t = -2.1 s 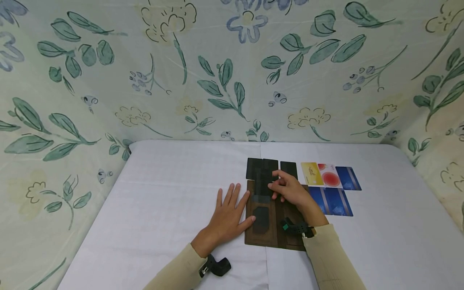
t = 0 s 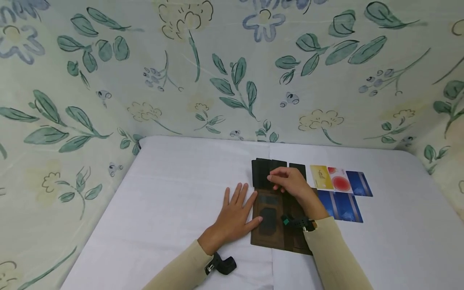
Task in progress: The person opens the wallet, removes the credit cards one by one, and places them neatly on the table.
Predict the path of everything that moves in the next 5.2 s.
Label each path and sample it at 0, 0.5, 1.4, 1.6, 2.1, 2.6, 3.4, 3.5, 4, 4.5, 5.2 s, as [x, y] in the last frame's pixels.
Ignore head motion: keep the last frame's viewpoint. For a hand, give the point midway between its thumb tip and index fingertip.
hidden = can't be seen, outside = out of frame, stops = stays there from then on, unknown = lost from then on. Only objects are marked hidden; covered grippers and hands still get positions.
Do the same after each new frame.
black card: [262, 174] [253, 164] [245, 166] stops
right hand: [272, 177] [263, 167] [256, 168] [256, 168] [259, 169] [268, 179] [278, 192] [279, 193] [280, 196] [279, 200] [281, 195]

